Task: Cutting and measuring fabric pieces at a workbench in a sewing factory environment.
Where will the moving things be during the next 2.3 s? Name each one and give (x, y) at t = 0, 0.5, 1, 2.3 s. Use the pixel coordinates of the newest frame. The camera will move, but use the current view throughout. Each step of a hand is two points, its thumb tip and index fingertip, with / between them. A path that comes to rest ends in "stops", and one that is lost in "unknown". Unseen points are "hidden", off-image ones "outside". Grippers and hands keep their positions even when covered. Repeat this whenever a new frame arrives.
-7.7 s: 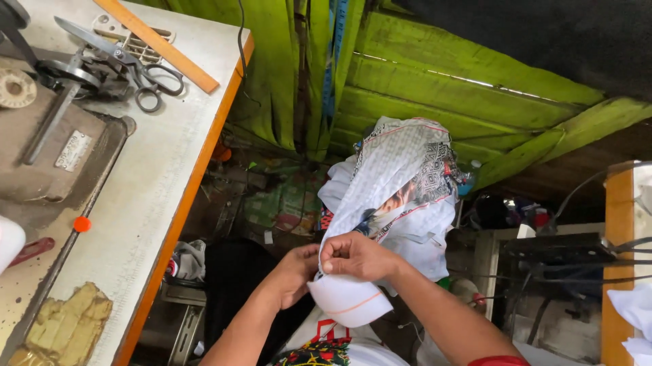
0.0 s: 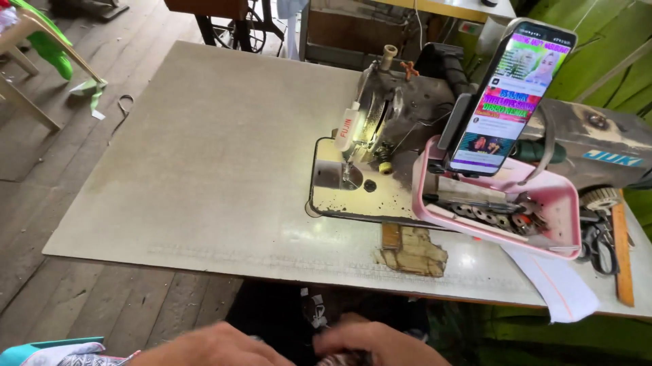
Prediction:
eagle-print fabric panel: (341, 360) (356, 362) (371, 365) (353, 260)
left hand: outside (145, 363)/outside outside (131, 185)/(153, 178)
right hand: outside/(336, 355) outside outside (609, 182)/(614, 170)

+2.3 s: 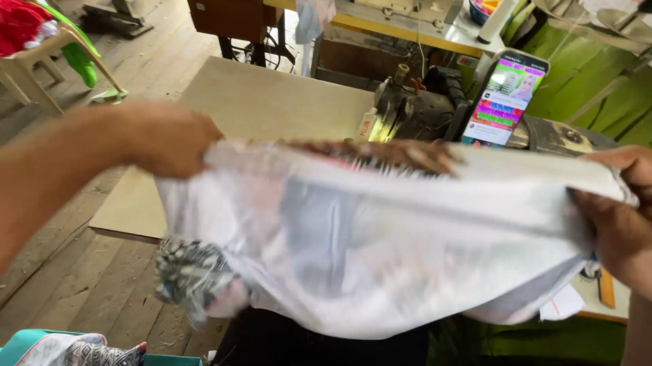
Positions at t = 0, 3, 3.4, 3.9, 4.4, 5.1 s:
eagle-print fabric panel: (372, 234) (215, 199) (228, 163) (225, 162) (230, 162) (222, 175)
left hand: (196, 159)/(208, 158) (178, 126)/(149, 88) (284, 166)/(286, 140) (307, 214)/(307, 209) (301, 198)/(304, 198) (288, 250)/(286, 249)
right hand: (581, 178)/(584, 169) (384, 225)/(385, 207) (350, 298)/(339, 289) (291, 258)/(277, 247) (310, 237)/(303, 239) (301, 255)/(299, 256)

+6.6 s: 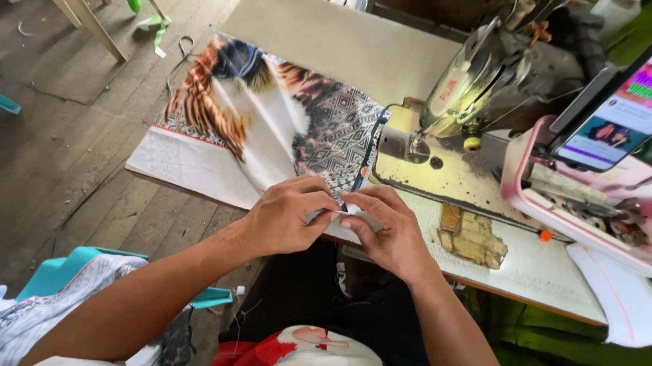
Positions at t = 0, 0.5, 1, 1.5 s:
eagle-print fabric panel: (263, 127) (248, 121) (308, 157) (317, 154)
left hand: (333, 212)/(334, 213) (327, 189)/(336, 188) (228, 129)/(256, 120) (249, 163)/(253, 157)
right hand: (342, 215)/(341, 195) (342, 192)/(340, 182) (469, 226)/(469, 223) (465, 233)/(464, 232)

